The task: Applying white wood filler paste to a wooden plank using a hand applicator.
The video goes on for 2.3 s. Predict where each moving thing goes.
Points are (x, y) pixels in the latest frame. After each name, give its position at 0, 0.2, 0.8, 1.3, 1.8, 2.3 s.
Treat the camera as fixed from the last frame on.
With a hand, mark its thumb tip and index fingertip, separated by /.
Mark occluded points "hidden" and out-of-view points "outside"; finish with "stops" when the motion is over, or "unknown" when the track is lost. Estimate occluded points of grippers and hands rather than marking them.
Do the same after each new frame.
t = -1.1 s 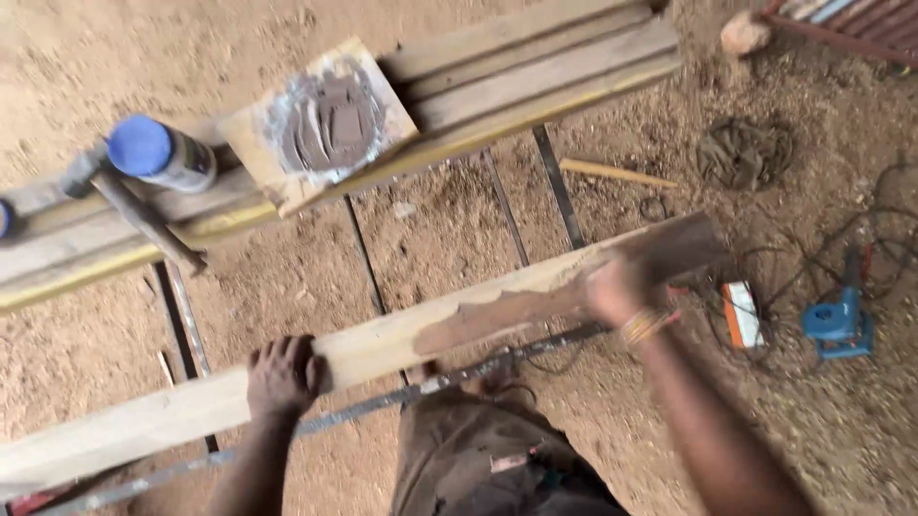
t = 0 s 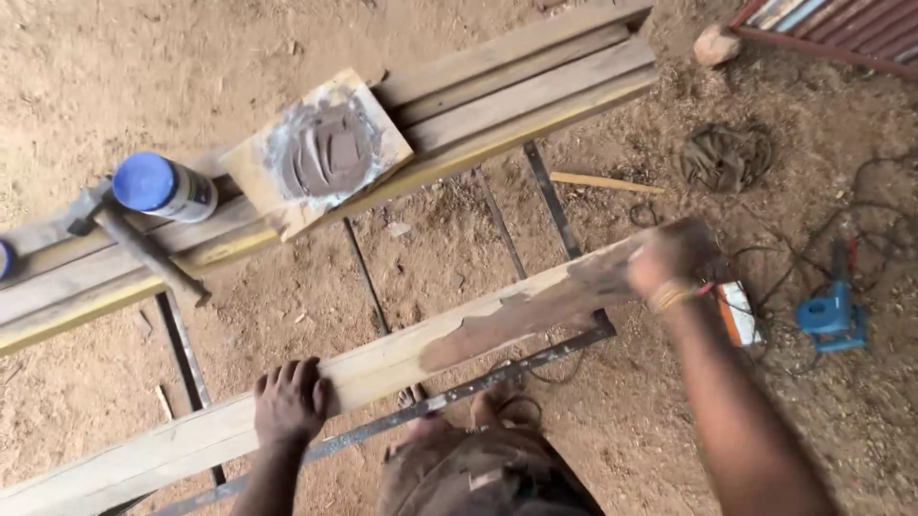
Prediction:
small flat putty applicator: (653, 241) (512, 307) (593, 301) (395, 351) (434, 329) (486, 312)
left hand: (321, 379)/(313, 360) (318, 380)/(310, 360) (319, 382)/(308, 361) (340, 366)/(331, 344) (340, 353)/(332, 331) (292, 369)/(285, 344)
right hand: (643, 248)/(632, 243) (524, 295)/(514, 287) (590, 301)/(581, 288) (396, 337)/(397, 327) (443, 327)/(427, 319) (500, 319)/(483, 302)

